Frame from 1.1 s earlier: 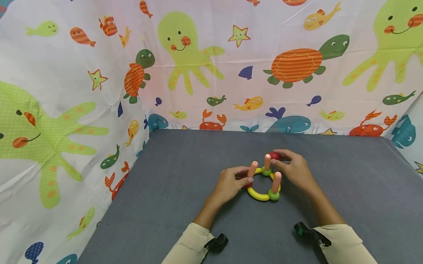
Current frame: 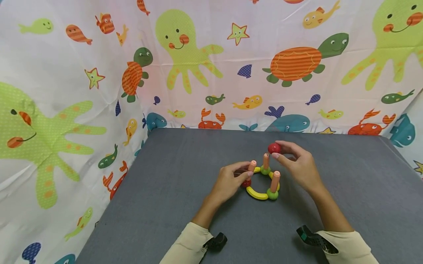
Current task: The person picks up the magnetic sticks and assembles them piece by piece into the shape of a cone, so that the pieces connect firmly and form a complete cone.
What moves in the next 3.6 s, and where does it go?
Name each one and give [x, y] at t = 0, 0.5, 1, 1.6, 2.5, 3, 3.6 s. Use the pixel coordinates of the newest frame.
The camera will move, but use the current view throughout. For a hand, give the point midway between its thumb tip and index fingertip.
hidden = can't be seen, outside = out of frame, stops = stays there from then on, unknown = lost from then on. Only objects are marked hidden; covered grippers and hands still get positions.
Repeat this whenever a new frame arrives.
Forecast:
red magnetic ball: [274, 149] [268, 152] [262, 155] [259, 158] stops
peach magnetic stick: [275, 181] [275, 181] [275, 181] [275, 181] [274, 181] [274, 177] [267, 174]
right hand: [275, 148] [269, 152] [263, 155] [261, 158] [273, 173] [271, 179] [265, 175]

